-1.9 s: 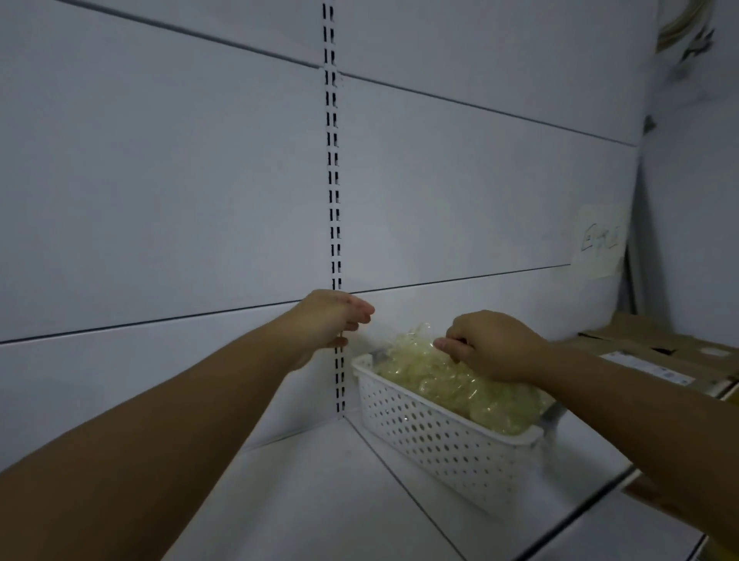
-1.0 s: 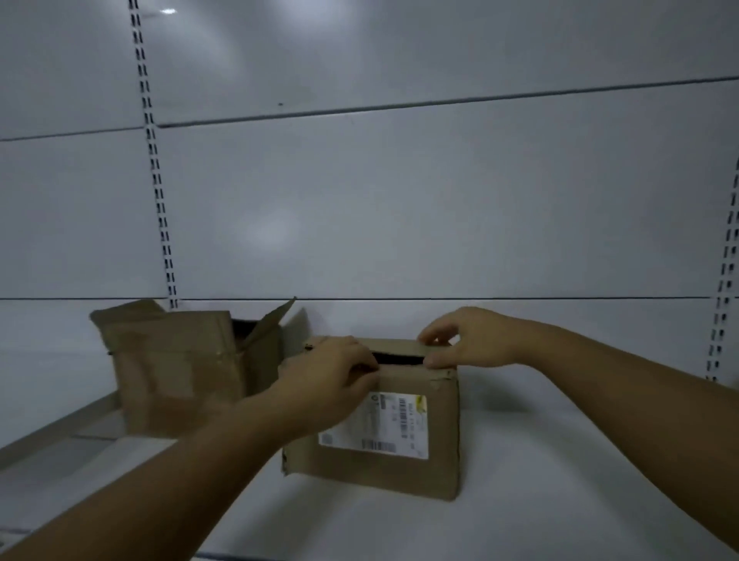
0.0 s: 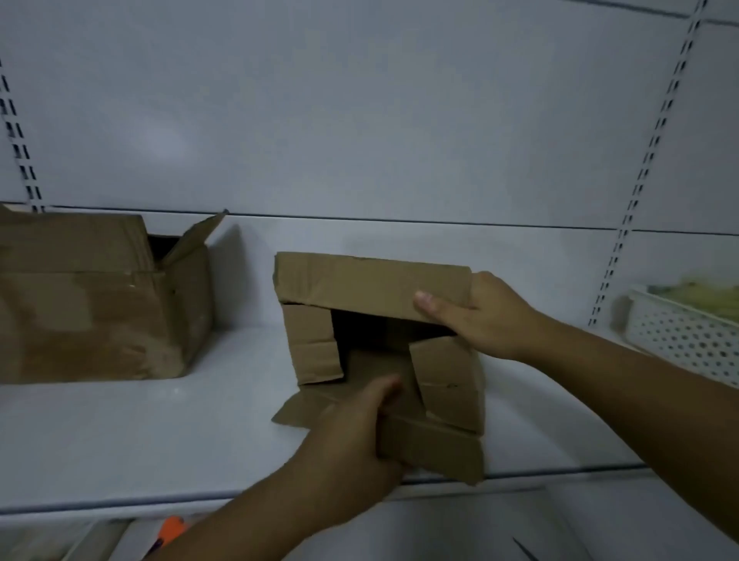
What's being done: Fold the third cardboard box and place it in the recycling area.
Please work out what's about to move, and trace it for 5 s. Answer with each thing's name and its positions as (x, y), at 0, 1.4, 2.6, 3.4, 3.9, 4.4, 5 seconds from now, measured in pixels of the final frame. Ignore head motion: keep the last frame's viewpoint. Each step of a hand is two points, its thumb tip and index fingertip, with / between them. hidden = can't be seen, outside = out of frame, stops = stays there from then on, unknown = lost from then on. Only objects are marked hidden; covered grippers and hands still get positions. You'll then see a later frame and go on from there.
small cardboard box with white labels: (381, 364) (386, 367) (535, 390) (558, 339) (514, 372) (510, 406) (503, 404)
left hand: (410, 450)/(432, 385) (343, 348)/(343, 298) (471, 344)/(463, 275) (529, 346)/(534, 319) (512, 386)/(501, 427) (450, 344)/(445, 334) (424, 352)/(412, 333)
right hand: (419, 294)/(416, 310) (409, 401)/(383, 386) (496, 353)/(483, 328) (587, 284)/(586, 321) (484, 389)/(462, 354) (522, 416)/(500, 380) (594, 381)/(643, 384)

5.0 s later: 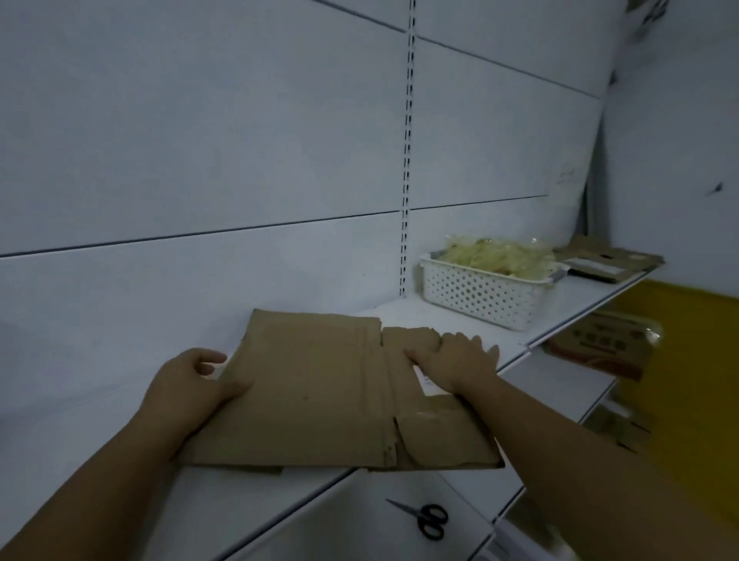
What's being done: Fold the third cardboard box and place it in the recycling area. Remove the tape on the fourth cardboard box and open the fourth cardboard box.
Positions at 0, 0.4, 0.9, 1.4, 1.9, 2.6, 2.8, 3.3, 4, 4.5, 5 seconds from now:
small cardboard box with white labels: (341, 396) (407, 392) (667, 349) (730, 317) (719, 294) (630, 249) (614, 247) (588, 259) (600, 254) (641, 234) (641, 234)
left hand: (249, 375)/(232, 358) (329, 356)/(333, 363) (592, 331)/(587, 335) (656, 290)/(648, 289) (662, 269)/(657, 269) (600, 236)/(586, 222) (586, 238)/(584, 230) (559, 260)/(545, 259) (571, 256)/(554, 256) (642, 233)/(614, 229) (672, 363)/(627, 354)
right hand: (406, 345)/(440, 334) (498, 347)/(495, 347) outside outside outside (681, 239)/(677, 246) (657, 232)/(653, 238) (598, 248)/(585, 239) (592, 251)/(588, 260) (625, 243)/(605, 231) (644, 384)/(601, 360)

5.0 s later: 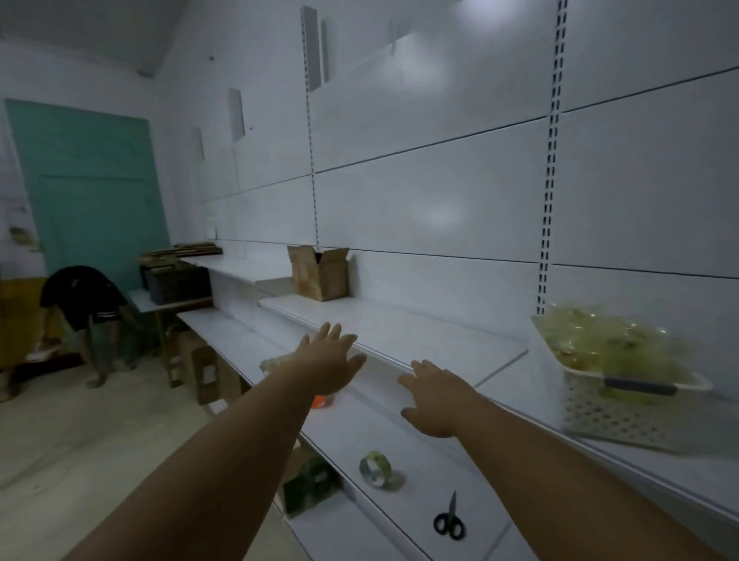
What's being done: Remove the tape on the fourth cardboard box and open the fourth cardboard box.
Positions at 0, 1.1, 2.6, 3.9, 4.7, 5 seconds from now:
cardboard box with brown tape marks: (320, 273) (320, 273) (333, 262) (310, 287) stops
left hand: (363, 354)/(354, 330) (291, 291)/(290, 282) (284, 268)/(291, 256) (293, 269)/(292, 267) (302, 281)/(306, 266) (299, 280)/(300, 274)
right hand: (400, 403)/(397, 366) (316, 312)/(321, 296) (329, 272)/(339, 278) (298, 284)/(317, 269) (297, 291)/(315, 269) (292, 293)/(312, 268)

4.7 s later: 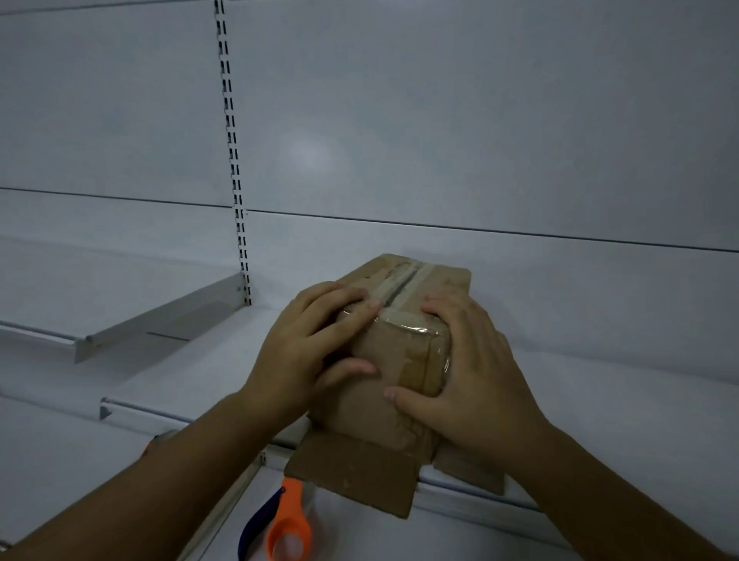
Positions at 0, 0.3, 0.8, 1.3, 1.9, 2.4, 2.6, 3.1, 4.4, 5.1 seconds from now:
cardboard box with brown tape marks: (387, 364) (381, 367) (364, 367) (349, 351) (369, 351) (393, 347) (395, 345) (357, 336) (396, 351) (352, 342)
crumpled strip of clear tape: (395, 303) (378, 314) (348, 290) (312, 279) (320, 320) (344, 326) (325, 278) (319, 267) (363, 257) (254, 200)
left hand: (379, 351)/(375, 292) (370, 350)/(364, 325) (323, 241)/(328, 253) (269, 234)/(294, 245) (347, 358)/(325, 373) (372, 336)/(356, 383) (320, 245)/(297, 264) (330, 300)/(329, 256) (347, 246)/(359, 231) (231, 152)/(262, 171)
right hand: (383, 392)/(416, 302) (376, 410)/(405, 300) (375, 422)/(386, 304) (351, 370)/(336, 283) (357, 378)/(328, 277) (356, 373)/(331, 278) (355, 372)/(335, 275) (311, 331)/(315, 274) (409, 356)/(393, 308) (362, 351)/(357, 291)

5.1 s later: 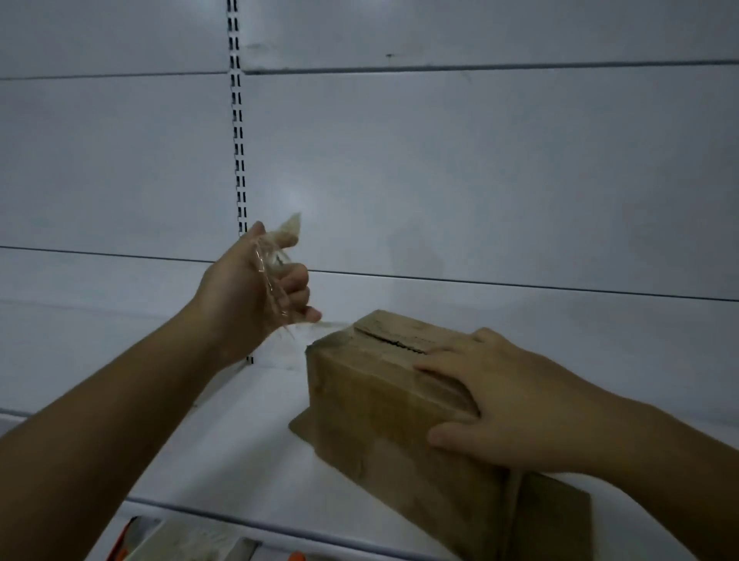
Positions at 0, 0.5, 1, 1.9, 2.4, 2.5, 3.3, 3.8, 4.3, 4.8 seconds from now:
cardboard box with brown tape marks: (416, 428) (432, 410) (446, 400) stops
crumpled strip of clear tape: (277, 264) (260, 166) (585, 237) outside outside outside outside outside outside outside
left hand: (265, 222)/(297, 241) (224, 119)/(283, 139) (549, 215)/(581, 205) outside outside outside outside outside outside outside
right hand: (415, 431)/(397, 360) (402, 379)/(407, 333) (677, 263)/(599, 266) outside outside outside outside outside outside outside

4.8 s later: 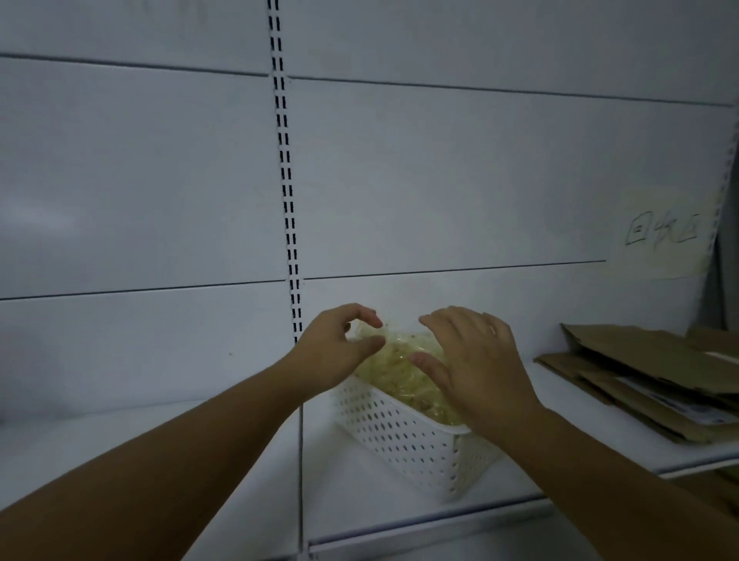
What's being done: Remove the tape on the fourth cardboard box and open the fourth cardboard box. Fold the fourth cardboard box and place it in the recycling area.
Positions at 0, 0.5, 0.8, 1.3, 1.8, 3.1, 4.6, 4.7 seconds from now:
cardboard box with brown tape marks: outside outside outside outside outside outside hidden (69, 526)
left hand: (385, 332)/(385, 323) (20, 330)/(40, 304) outside outside outside outside unknown
right hand: (410, 341)/(419, 338) (53, 442)/(68, 375) outside outside outside outside unknown

